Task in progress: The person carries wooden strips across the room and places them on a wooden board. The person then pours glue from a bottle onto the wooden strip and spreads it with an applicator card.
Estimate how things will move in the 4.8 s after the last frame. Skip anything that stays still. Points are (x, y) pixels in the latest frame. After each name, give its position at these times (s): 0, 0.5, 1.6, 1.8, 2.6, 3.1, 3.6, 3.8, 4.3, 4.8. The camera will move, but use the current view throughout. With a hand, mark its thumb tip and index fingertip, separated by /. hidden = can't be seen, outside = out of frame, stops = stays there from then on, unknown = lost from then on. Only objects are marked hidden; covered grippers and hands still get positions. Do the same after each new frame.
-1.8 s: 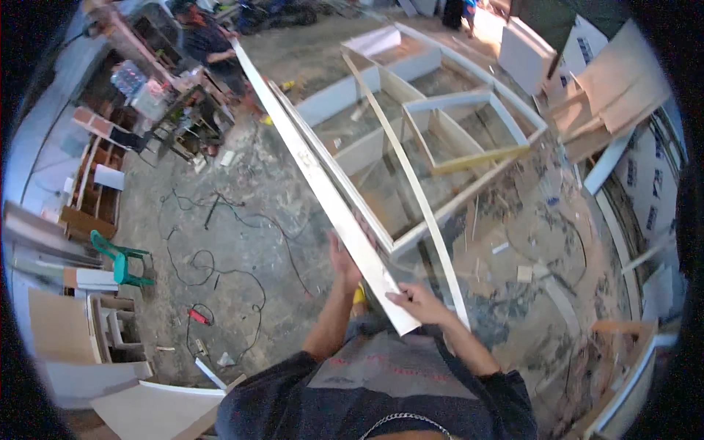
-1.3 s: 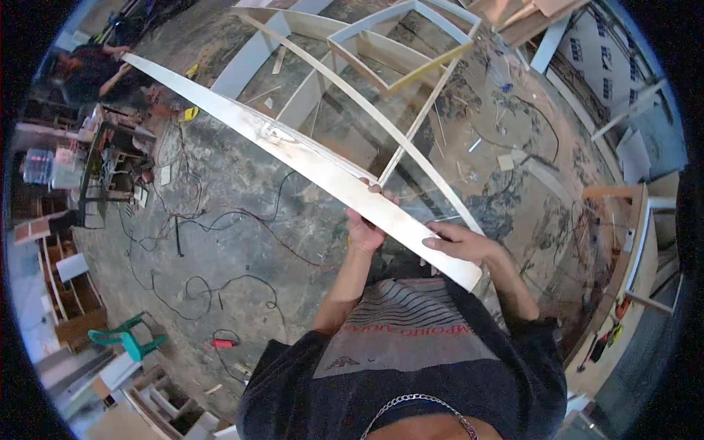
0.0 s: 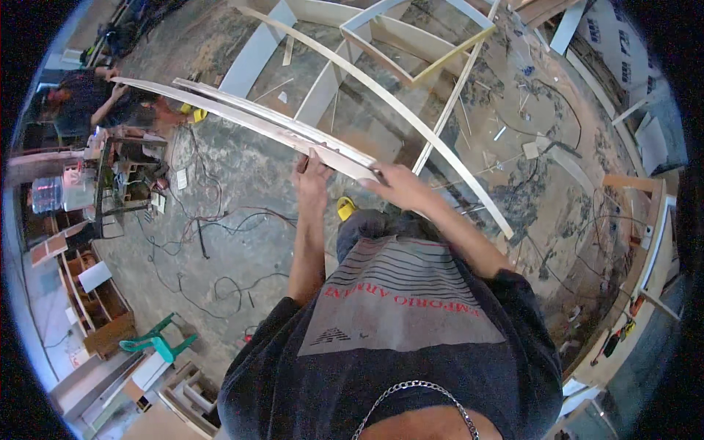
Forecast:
long white wooden strip: (308, 147) (272, 140) (210, 133) (199, 135) (194, 141) (199, 144) (200, 137) (200, 142) (198, 149) (196, 141)
left hand: (311, 153)/(315, 146) (283, 143)/(286, 141) (215, 141)/(226, 130) (195, 144)/(208, 126) (194, 148)/(200, 136) (204, 143)/(207, 140) (188, 143)/(204, 128) (189, 142)/(205, 127) (195, 142)/(202, 144) (185, 137)/(196, 130)
right hand: (366, 186)/(376, 176) (312, 161)/(324, 158) (231, 158)/(250, 143) (223, 161)/(243, 149) (201, 161)/(217, 142) (205, 163)/(212, 145) (210, 136)/(218, 136) (208, 141)/(216, 137) (202, 164)/(204, 156) (210, 161)/(208, 147)

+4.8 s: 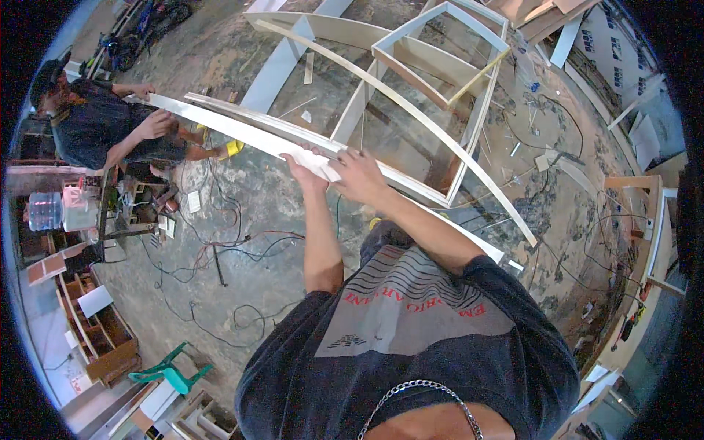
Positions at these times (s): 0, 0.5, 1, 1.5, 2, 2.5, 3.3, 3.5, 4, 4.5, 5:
long white wooden strip: (308, 158) (306, 160) (312, 160) (320, 167) (318, 179) (325, 179) (319, 161) (309, 160) (288, 152) (263, 144) (332, 137)
left hand: (284, 153)/(300, 145) (286, 150)/(306, 147) (291, 137)/(280, 140) (306, 142)/(295, 143) (285, 146)/(266, 149) (282, 138)/(256, 146) (276, 125)/(237, 135) (268, 126)/(229, 142) (233, 138)/(253, 120) (264, 155)/(280, 136) (367, 165)/(397, 144)
right hand: (338, 185)/(335, 167) (352, 193)/(356, 183) (356, 199)/(361, 185) (380, 206)/(380, 191) (385, 216)/(385, 201) (410, 227)/(409, 214) (415, 226)/(419, 199) (397, 225)/(403, 181) (406, 235)/(409, 196) (452, 255)/(464, 219) (483, 224)/(492, 191)

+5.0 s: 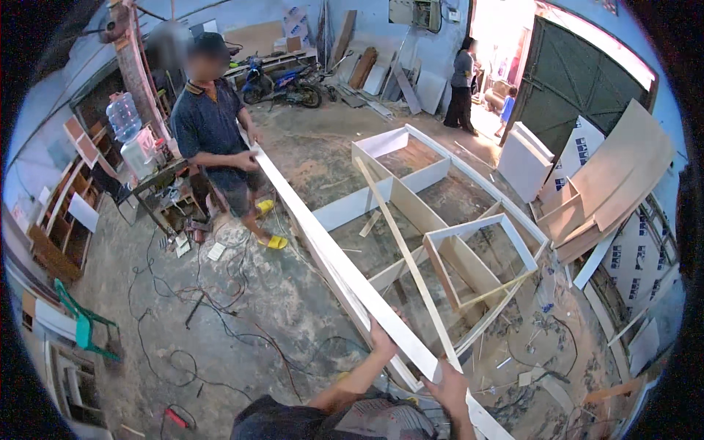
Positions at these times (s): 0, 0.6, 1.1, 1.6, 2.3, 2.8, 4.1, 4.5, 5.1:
long white wooden strip: (357, 283) (448, 332) (442, 337) (452, 321) (484, 353) (455, 352) outside outside outside
long tan wooden strip: (411, 264) (411, 264) (411, 264) (411, 264) (411, 264) (466, 321) (464, 404) (478, 372) (497, 317)
left hand: (367, 311)/(392, 308) (399, 315)/(426, 300) (450, 355)/(465, 353) (506, 384)/(495, 381) (501, 368)/(498, 371) (473, 377)/(467, 374) outside outside outside/(444, 420)
right hand: (423, 381)/(440, 362) (519, 430)/(521, 412) (511, 433)/(517, 412) (497, 412)/(503, 387) (513, 404)/(505, 404) (477, 370)/(487, 364) outside (495, 434)/(503, 422) (522, 383)/(526, 370)

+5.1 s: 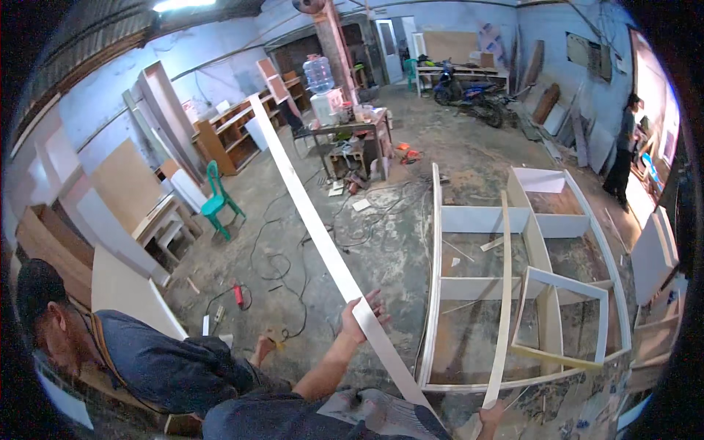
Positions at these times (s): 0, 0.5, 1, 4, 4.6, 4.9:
long white wooden strip: (339, 269) (380, 331) (408, 358) (468, 229) (289, 224) (238, 204)
long tan wooden strip: (505, 313) (546, 333) (588, 348) (559, 216) (369, 225) (299, 216)
left hand: (358, 300)/(377, 292) (358, 306)/(371, 298) (378, 315)/(392, 311) (408, 196)/(434, 182) (265, 210)/(276, 199) (229, 197)/(236, 191)
right hand: (480, 407)/(495, 400) (542, 353)/(552, 343) (582, 361)/(594, 348) unknown

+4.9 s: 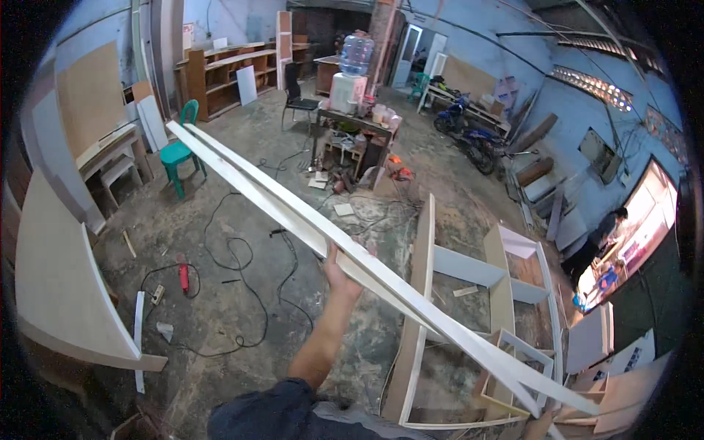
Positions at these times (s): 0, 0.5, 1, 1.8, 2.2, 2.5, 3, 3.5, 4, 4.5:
long white wooden strip: (350, 267) (283, 190) (300, 133) (268, 68) (252, 54) (254, 56) (244, 51) (239, 46) (250, 44) (260, 41)
long tan wooden strip: (380, 271) (301, 196) (308, 143) (279, 70) (260, 57) (260, 56) (248, 49) (247, 42) (259, 41) (269, 39)
left hand: (327, 241)/(349, 237) (271, 167)/(282, 167) (293, 123)/(299, 123) (270, 69)/(273, 71) (253, 57)/(255, 58) (253, 57)/(257, 57) (243, 52)/(246, 52) (238, 48)/(241, 48) (249, 45)/(251, 46) (259, 42)/(261, 42)
right hand: (540, 406)/(552, 396) (458, 353)/(472, 343) (428, 276)/(436, 271) (323, 132)/(329, 137) (281, 96)/(284, 100) (267, 78)/(269, 83) (248, 54)/(251, 55) (245, 49)/(247, 50) (253, 48)/(258, 47) (263, 45)/(266, 44)

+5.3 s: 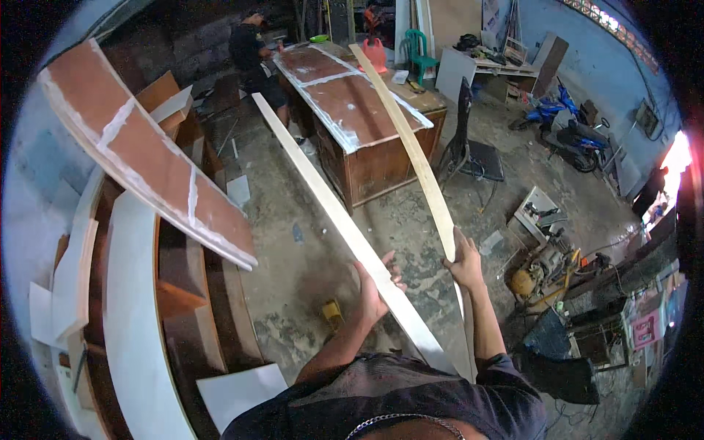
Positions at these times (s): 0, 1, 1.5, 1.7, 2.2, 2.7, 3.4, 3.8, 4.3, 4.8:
long white wooden strip: (354, 239) (315, 55) (293, 53) (291, 53) (294, 52) (299, 57) (314, 73) (322, 88) (320, 88) (309, 77)
long tan wooden strip: (433, 198) (341, 57) (324, 54) (320, 50) (331, 55) (379, 118) stops
left hand: (349, 261)/(391, 253) (312, 68)/(328, 71) (292, 59)/(305, 60) (288, 57)/(299, 58) (289, 59)/(297, 57) (293, 55)/(303, 55) (297, 63)/(298, 67) (303, 66)/(301, 69) (307, 71)/(305, 72) (300, 69)/(292, 69)
right hand: (445, 263)/(459, 229) (350, 70)/(352, 62) (326, 59)/(330, 54) (318, 53)/(322, 50) (329, 57)/(334, 53) (309, 65)/(317, 61) (317, 71)/(323, 68) (321, 77)/(327, 74) (324, 78)/(334, 75) (328, 89)/(335, 86)

